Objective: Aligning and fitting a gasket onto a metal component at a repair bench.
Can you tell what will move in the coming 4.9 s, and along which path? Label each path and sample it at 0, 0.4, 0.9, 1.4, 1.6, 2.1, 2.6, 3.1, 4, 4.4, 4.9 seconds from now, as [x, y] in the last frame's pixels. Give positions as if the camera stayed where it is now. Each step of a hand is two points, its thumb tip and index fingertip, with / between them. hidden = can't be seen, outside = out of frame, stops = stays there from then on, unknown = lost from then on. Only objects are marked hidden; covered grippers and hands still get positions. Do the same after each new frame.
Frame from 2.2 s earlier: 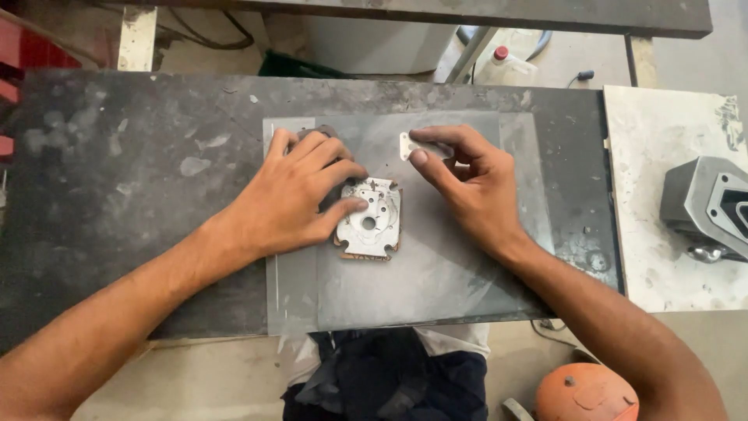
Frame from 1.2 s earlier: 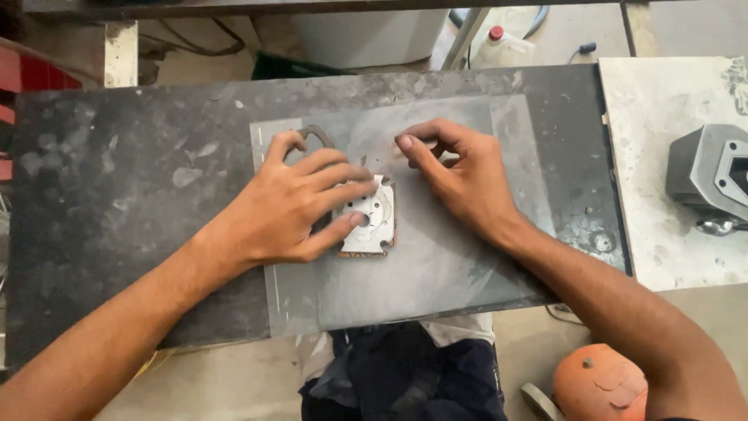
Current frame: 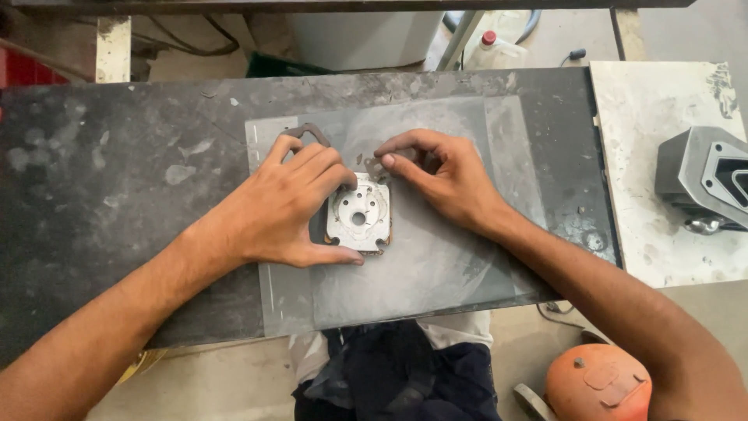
small thin metal blade: [378, 166] [378, 165] [375, 172] [371, 181] [370, 183] [375, 169] [380, 154] [371, 183] [374, 183] [370, 183] [380, 163]
left hand: [362, 262]/[347, 187] [363, 263]/[346, 186] [363, 264]/[348, 187] [363, 262]/[344, 189] [363, 265]/[344, 188] [366, 254]/[338, 191] [364, 263]/[356, 171] [365, 263]/[355, 159] stops
right hand: [385, 160]/[378, 156] [385, 157]/[378, 153] [380, 166]/[374, 160] [377, 175]/[374, 172] [376, 172]/[371, 173] [375, 169]/[361, 187] [392, 135]/[379, 146] [383, 157]/[367, 172] [381, 165]/[369, 175] [378, 161]/[370, 174] [389, 156]/[379, 166]

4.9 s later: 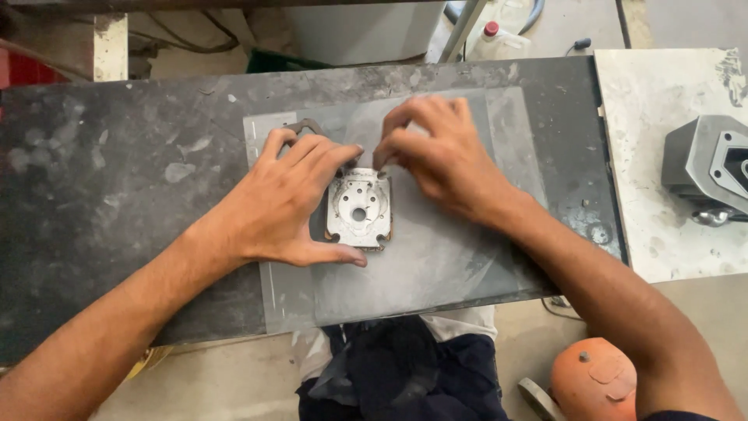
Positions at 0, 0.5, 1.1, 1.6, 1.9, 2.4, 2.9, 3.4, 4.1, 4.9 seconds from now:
square metal valve plate with brown gasket: [359, 209] [360, 210] [364, 189] [350, 145] [345, 166] [361, 159] [358, 165] [352, 168] [355, 171] [358, 166]
small thin metal blade: [380, 157] [391, 135] [415, 101] [429, 98] [429, 142] [453, 157] [441, 168] [435, 178] [437, 176] [439, 173]
left hand: [366, 265]/[355, 155] [374, 248]/[363, 198] [377, 207]/[366, 184] [340, 121]/[334, 122] [338, 133]/[334, 147] [320, 164]/[328, 148] [328, 174]/[327, 209] [317, 174]/[310, 206] [324, 173]/[321, 204] [326, 175]/[323, 200]
right hand: [389, 150]/[379, 160] [405, 122]/[389, 129] [429, 92]/[418, 96] [443, 90]/[433, 85] [402, 164]/[381, 143] [381, 165]/[375, 168] [384, 169]/[378, 178] [380, 176]/[375, 187] [384, 177]/[380, 191] [386, 173]/[378, 182]

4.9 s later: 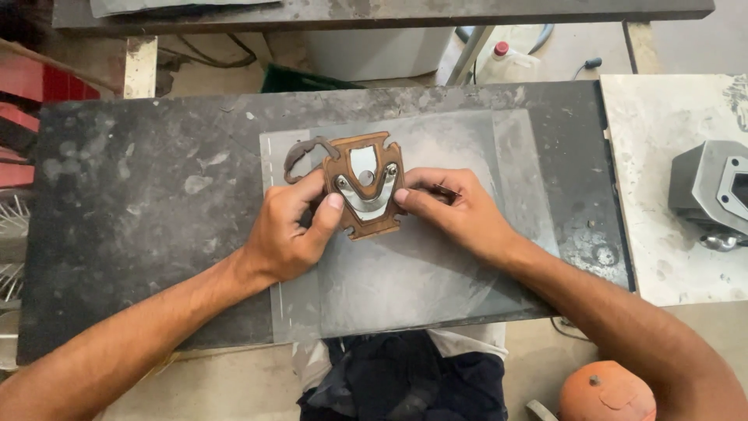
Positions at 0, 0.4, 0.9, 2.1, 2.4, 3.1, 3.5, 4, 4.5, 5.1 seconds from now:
left hand: [335, 193]/[332, 216] [327, 191]/[332, 219] [340, 204]/[338, 213] [352, 236]/[352, 221] [359, 234]/[354, 218] [365, 242]/[357, 217] [364, 243]/[356, 214] [340, 205]/[336, 208] [336, 199]/[334, 209] [339, 197]/[332, 210]
right hand: [392, 192]/[385, 200] [399, 192]/[383, 194] [395, 200]/[390, 205] [389, 197]/[370, 195] [389, 198]/[370, 196] [391, 198]/[372, 196] [390, 194]/[375, 194] [394, 197]/[391, 205] stops

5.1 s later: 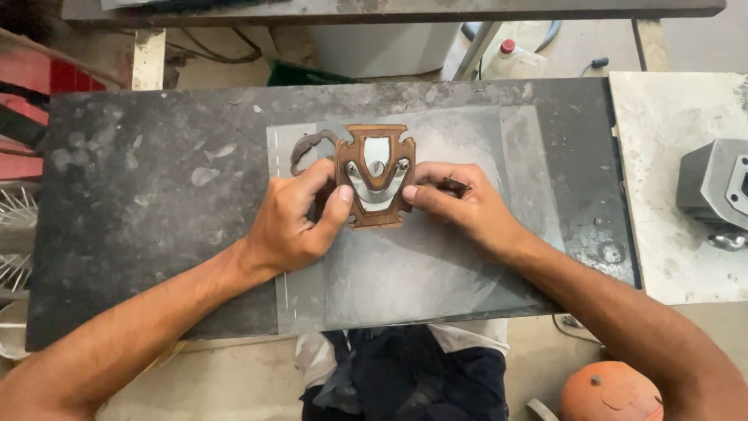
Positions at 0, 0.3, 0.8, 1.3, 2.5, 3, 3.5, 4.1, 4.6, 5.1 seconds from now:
left hand: [346, 189]/[338, 202] [347, 186]/[339, 202] [371, 206]/[340, 200] [351, 190]/[340, 200] [344, 191]/[341, 204] [337, 180]/[329, 204] [341, 182]/[326, 207] [353, 193]/[338, 206] stops
right hand: [397, 188]/[397, 199] [399, 198]/[406, 202] [398, 200]/[429, 208] [393, 197]/[412, 204] [396, 186]/[397, 195] [393, 195]/[403, 207] [391, 194]/[396, 205] [396, 201]/[400, 204] [395, 190]/[395, 199] [399, 187]/[399, 198]

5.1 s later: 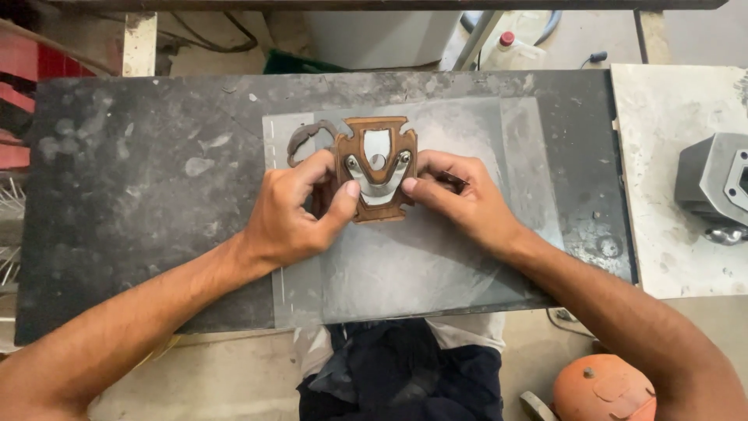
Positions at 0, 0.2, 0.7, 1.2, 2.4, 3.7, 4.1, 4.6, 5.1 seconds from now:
square metal valve plate with brown gasket: [376, 168] [377, 170] [376, 172] [376, 170] [390, 195] [378, 172] [377, 173] [377, 172] [370, 192]
small thin metal blade: [450, 180] [451, 180] [451, 181] [450, 181] [460, 194] [454, 186] [453, 186] [454, 185] [442, 194]
left hand: [351, 183]/[338, 198] [349, 184]/[339, 197] [339, 188]/[337, 197] [350, 180]/[334, 199] [369, 196]/[363, 190] [375, 190]/[333, 194] [373, 191]/[336, 199] [372, 189]/[335, 194] [375, 201]/[349, 208]
right hand: [399, 179]/[399, 190] [396, 181]/[397, 190] [400, 177]/[399, 192] [397, 177]/[396, 189] [401, 190]/[394, 176] [397, 190]/[401, 195] [394, 189]/[395, 191] [390, 187]/[393, 193] [393, 201]/[402, 207]

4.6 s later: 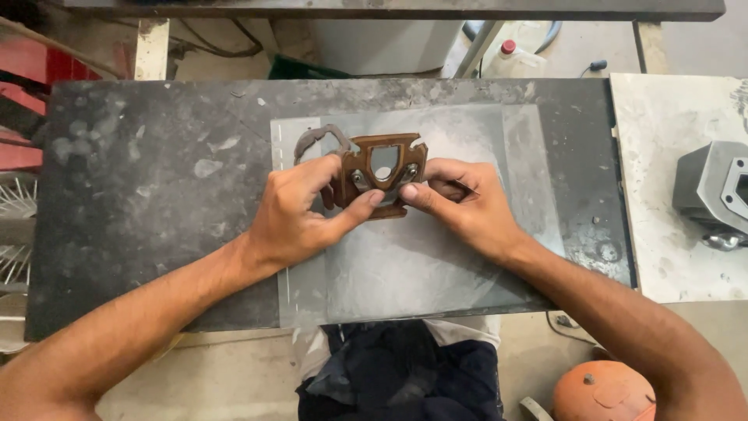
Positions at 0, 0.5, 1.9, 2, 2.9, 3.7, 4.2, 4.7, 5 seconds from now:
square metal valve plate with brown gasket: [383, 175] [376, 195] [371, 196] [369, 196] [370, 194] [355, 203] [357, 198] [371, 196] [368, 190]
small thin metal blade: [458, 188] [446, 198] [441, 197] [440, 197] [439, 199] [440, 208] [440, 205] [444, 197] [444, 187]
left hand: [379, 191]/[342, 196] [381, 203]/[355, 210] [362, 183]/[338, 219] [358, 181]/[342, 219] [366, 179]/[349, 211] [338, 186]/[343, 198] [350, 198]/[355, 190] [383, 195]/[367, 203] [387, 216]/[367, 202]
right hand: [396, 190]/[399, 196] [398, 204]/[407, 210] [393, 205]/[398, 210] [393, 206]/[398, 211] [391, 207]/[396, 206] [395, 219]/[398, 212] [396, 211]/[398, 212] [397, 204]/[398, 206] [383, 199]/[380, 203]

